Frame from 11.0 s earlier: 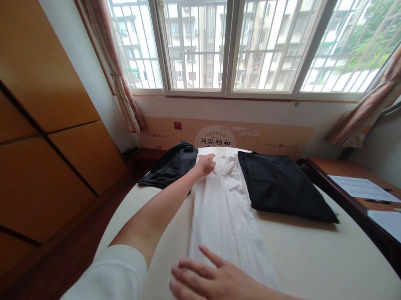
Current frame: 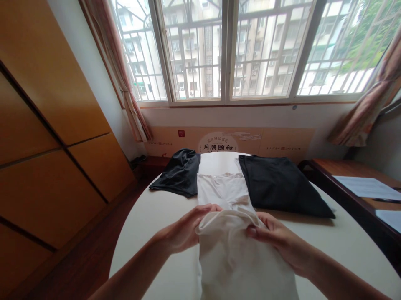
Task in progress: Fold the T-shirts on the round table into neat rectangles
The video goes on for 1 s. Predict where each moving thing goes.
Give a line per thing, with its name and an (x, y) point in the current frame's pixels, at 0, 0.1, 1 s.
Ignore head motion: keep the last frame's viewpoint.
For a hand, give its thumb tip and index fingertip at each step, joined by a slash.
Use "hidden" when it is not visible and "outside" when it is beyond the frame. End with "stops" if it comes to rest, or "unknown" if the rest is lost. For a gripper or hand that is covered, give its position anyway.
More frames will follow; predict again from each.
white T-shirt: (235, 233) (235, 232) (228, 209)
left hand: (216, 207)/(224, 225) (219, 210)/(228, 226) (206, 178)/(202, 180)
right hand: (247, 231)/(234, 230) (246, 223)/(235, 224) (233, 174)/(230, 173)

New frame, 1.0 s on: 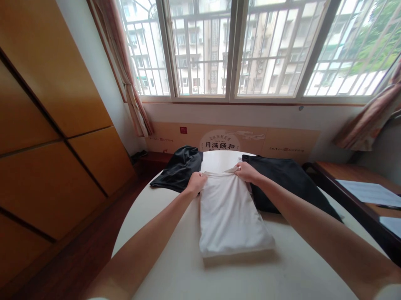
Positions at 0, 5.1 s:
white T-shirt: (231, 210) (291, 182)
left hand: (209, 177)/(205, 179) (279, 204)/(267, 193)

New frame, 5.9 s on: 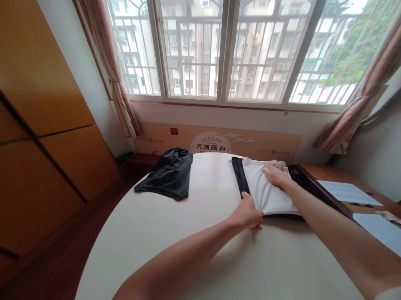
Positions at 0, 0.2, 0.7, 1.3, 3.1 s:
black T-shirt with white logo: (169, 174) (169, 174) (169, 174) (164, 179) (183, 199)
left hand: (260, 214)/(252, 200) (262, 215)/(251, 199) (253, 203)/(249, 195) (178, 174)/(180, 174) (198, 175)/(197, 177)
right hand: (264, 168)/(264, 164) (248, 168)/(244, 162) (240, 170)/(237, 163) (219, 217)/(212, 204) (215, 217)/(215, 193)

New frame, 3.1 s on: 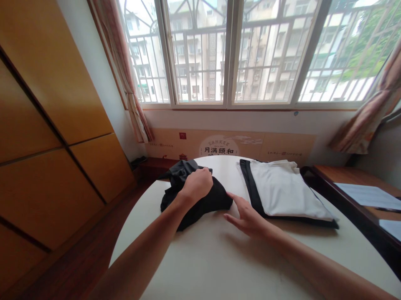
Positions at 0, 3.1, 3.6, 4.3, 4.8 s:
black T-shirt with white logo: (195, 198) (235, 213) (223, 200) (216, 194) (220, 190)
left hand: (208, 176)/(207, 178) (190, 159)/(190, 163) (181, 183)/(180, 180) (187, 178)/(177, 178) (212, 229)/(212, 214)
right hand: (226, 216)/(225, 193) (271, 186)/(270, 191) (283, 177)/(281, 180) (264, 183)/(275, 169) (244, 211)/(243, 211)

